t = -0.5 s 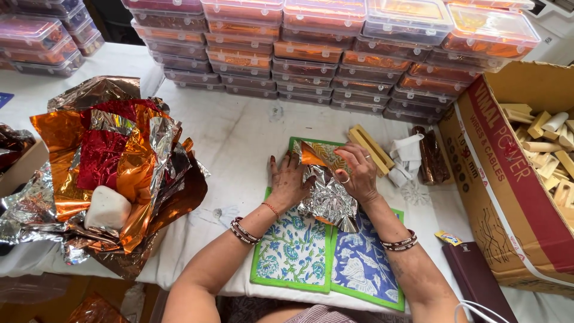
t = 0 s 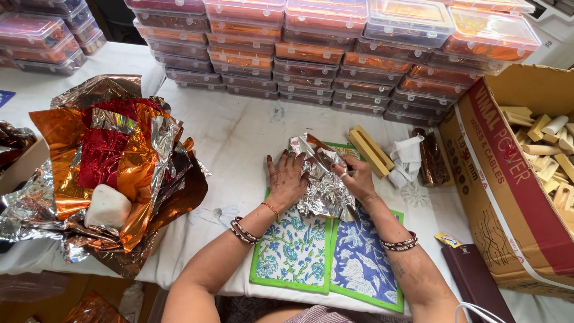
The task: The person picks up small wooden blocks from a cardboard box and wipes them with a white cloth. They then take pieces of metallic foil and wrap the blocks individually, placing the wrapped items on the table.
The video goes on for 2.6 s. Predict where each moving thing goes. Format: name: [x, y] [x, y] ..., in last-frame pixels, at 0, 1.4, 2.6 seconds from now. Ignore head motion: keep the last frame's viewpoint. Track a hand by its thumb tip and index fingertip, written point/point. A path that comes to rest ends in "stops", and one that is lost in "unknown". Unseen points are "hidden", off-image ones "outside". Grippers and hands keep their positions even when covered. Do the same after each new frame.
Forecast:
orange and silver foil sheet: [323, 179] [320, 171] [320, 159]
left hand: [306, 175]/[301, 153] [323, 188]/[326, 177] [325, 181]/[325, 172]
right hand: [339, 165]/[338, 162] [349, 153]/[360, 138] [311, 195]/[310, 187]

